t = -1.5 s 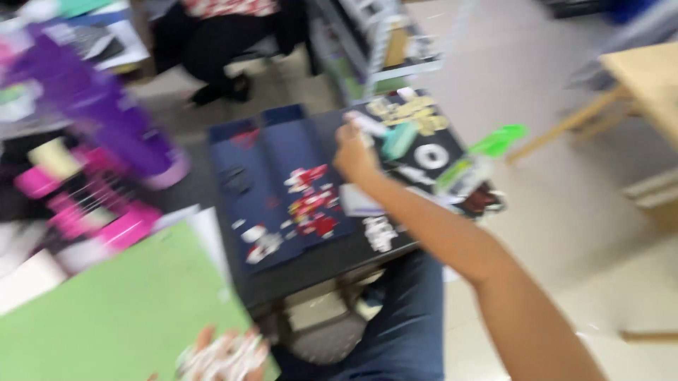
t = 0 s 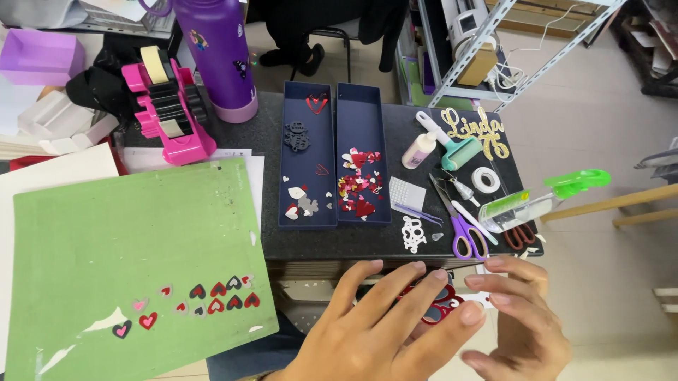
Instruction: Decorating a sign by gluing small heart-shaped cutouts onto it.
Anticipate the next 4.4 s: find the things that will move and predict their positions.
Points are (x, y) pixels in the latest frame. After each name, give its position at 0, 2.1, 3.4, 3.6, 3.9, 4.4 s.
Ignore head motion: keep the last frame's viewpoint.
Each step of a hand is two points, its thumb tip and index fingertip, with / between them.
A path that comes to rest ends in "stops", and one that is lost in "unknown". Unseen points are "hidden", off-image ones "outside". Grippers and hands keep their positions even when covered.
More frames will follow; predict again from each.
red 'I love you' cutout: (436, 302) hidden (431, 298) (430, 299) (429, 299) (427, 290)
purple tweezers: (417, 214) (420, 197) (516, 296) (515, 294) (515, 295) (482, 271)
left hand: (456, 335)/(472, 309) (267, 291)/(276, 276) (423, 299)/(437, 283) (419, 300)/(437, 284) (414, 297)/(435, 284) (424, 284)/(426, 276)
right hand: (460, 348)/(491, 296) (428, 209)/(428, 205) (501, 305)/(523, 298) (502, 306)/(523, 298) (501, 304)/(522, 296) (483, 292)/(465, 280)

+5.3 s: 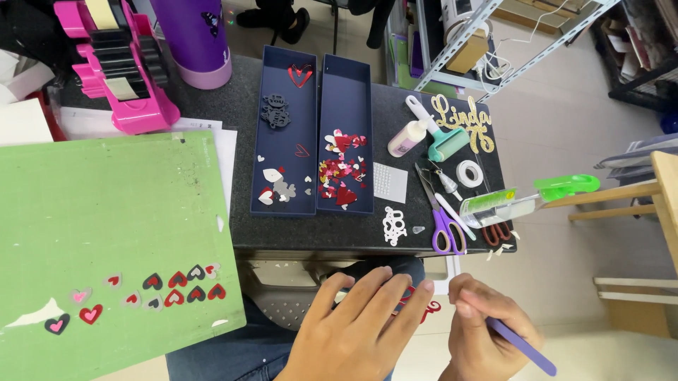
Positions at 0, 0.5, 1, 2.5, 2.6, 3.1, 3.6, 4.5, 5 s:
red 'I love you' cutout: (416, 304) (430, 313) (440, 332) (416, 337) (394, 326) (311, 297) (323, 285) (301, 283) (288, 282)
white 'I love you' backing cutout: (394, 225) (394, 225) (394, 225) (394, 225) (394, 225) (394, 225) (394, 225) (338, 224) (331, 226)
purple tweezers: (509, 336) (481, 331) (507, 339) (481, 347) (464, 338) (422, 194) (413, 179) stops
left hand: (418, 300)/(425, 286) (412, 316)/(427, 281) (417, 375)/(409, 326) (417, 346)/(413, 306) (396, 342)/(394, 295) (313, 315)/(308, 272) (325, 303)/(317, 259) (302, 301)/(295, 265) (291, 298)/(280, 263)
right hand: (459, 303)/(467, 296) (429, 355)/(445, 285) (455, 372)/(461, 318) (419, 368)/(430, 323) (418, 369)/(426, 301) (431, 201)/(425, 186) (415, 181)/(415, 170) (319, 258)/(331, 230) (311, 219)/(308, 212)

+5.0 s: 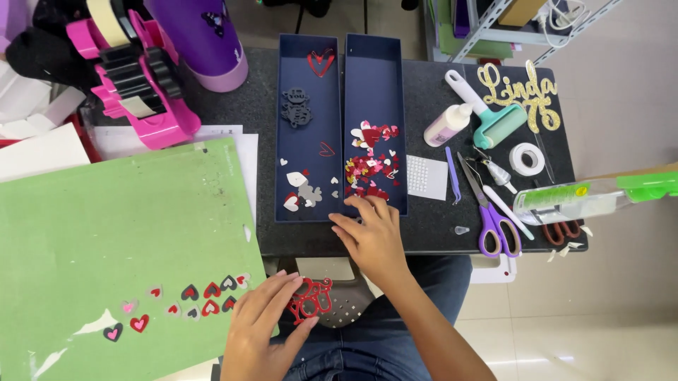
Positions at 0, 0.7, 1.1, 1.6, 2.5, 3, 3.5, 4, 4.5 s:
red 'I love you' cutout: (310, 300) (298, 301) (331, 265) (364, 241) (356, 235) stops
navy tray with many red and pink hearts: (375, 126) (365, 113) (356, 120) stops
left hand: (314, 316)/(301, 280) (302, 318)/(287, 283) (338, 286)/(323, 248) (367, 260)/(358, 221) (340, 250)/(331, 230) (340, 241)/(338, 233) stops
right hand: (336, 225)/(332, 218) (330, 203)/(330, 196) (373, 248)/(371, 231) (375, 261)/(376, 235) (370, 246)/(368, 229) stops

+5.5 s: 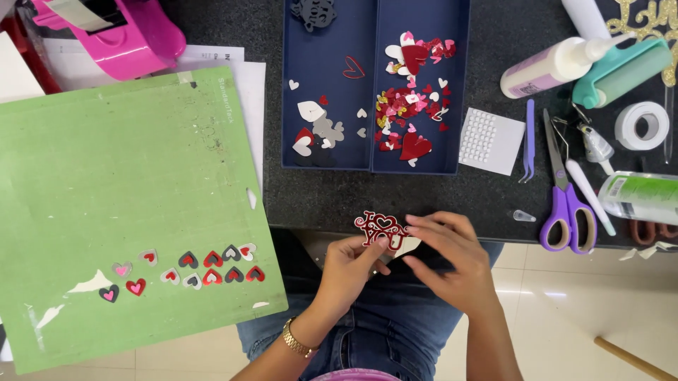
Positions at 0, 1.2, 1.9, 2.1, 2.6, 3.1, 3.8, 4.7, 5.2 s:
red 'I love you' cutout: (382, 231) (401, 339) (401, 365) (397, 366) (402, 361) (408, 347) (402, 366) outside outside
white 'I love you' backing cutout: (382, 231) (401, 339) (401, 365) (397, 366) (402, 361) (408, 347) (402, 366) outside outside
left hand: (386, 239)/(393, 251) (402, 347)/(404, 336) (395, 359)/(394, 356) (383, 356)/(390, 349) (373, 356)/(381, 349) (389, 380)/(390, 376) outside/(400, 356) outside outside
right hand: (406, 254)/(409, 230) (417, 343)/(419, 344) (414, 346)/(415, 349) (414, 344)/(415, 352) (400, 359)/(400, 359) (407, 353)/(404, 346) (402, 373)/(400, 368) outside outside

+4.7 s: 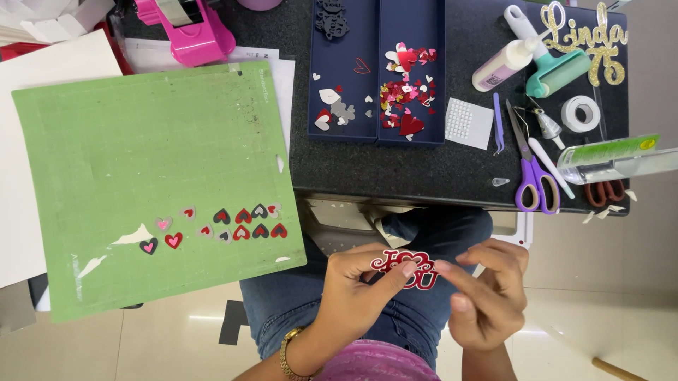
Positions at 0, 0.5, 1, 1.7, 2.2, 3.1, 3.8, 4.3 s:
red 'I love you' cutout: (409, 269) (407, 271) (409, 272) (405, 261) (406, 262) (401, 260) (414, 259) (414, 256)
white 'I love you' backing cutout: (409, 269) (407, 271) (409, 272) (405, 261) (406, 262) (401, 260) (414, 259) (414, 256)
left hand: (415, 266)/(419, 268) (413, 265)/(418, 272) (416, 271)/(419, 276) (410, 264)/(415, 259) (415, 268)/(418, 261) (423, 274)/(421, 263) (389, 250)/(401, 268) (388, 251)/(405, 254)
right hand: (462, 294)/(440, 262) (451, 265)/(451, 263) (442, 255)/(448, 253) (459, 249)/(479, 259) (461, 263)/(444, 255) (446, 267)/(431, 260) (440, 261)/(441, 261) (424, 271)/(422, 268)

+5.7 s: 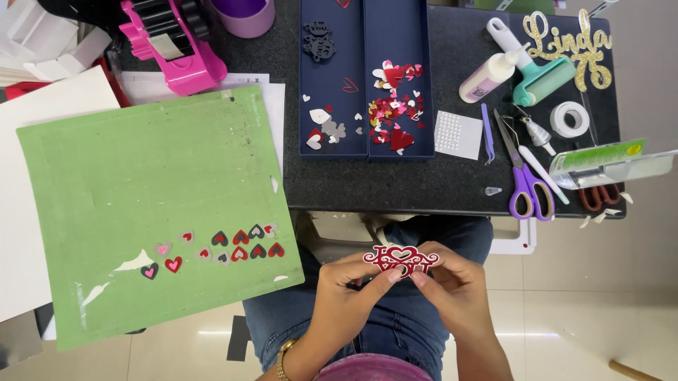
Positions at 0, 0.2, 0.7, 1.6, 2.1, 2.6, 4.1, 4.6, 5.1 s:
red 'I love you' cutout: (400, 260) (404, 258) (394, 242) (392, 242) (387, 250) (323, 264) hidden hidden (262, 227)
white 'I love you' backing cutout: (400, 260) (404, 258) (394, 242) (392, 242) (387, 250) (323, 264) hidden hidden (262, 227)
red heart outline cutout: (343, 2) (343, 2) (343, 2) (343, 2) (343, 2) (343, 2) (326, 13) (331, 15) (317, 13)
left hand: (401, 272)/(406, 267) (402, 270)/(407, 257) (389, 255)/(388, 250) (384, 269)/(377, 240) (361, 269)/(370, 234) (315, 255)/(318, 242) unknown
right hand: (412, 273)/(413, 273) (410, 265)/(409, 258) (399, 249)/(397, 247) (399, 255)/(396, 245) (396, 262)/(394, 253) (403, 144)/(405, 129) (332, 22)/(337, 11) (341, 28)/(347, 18) outside

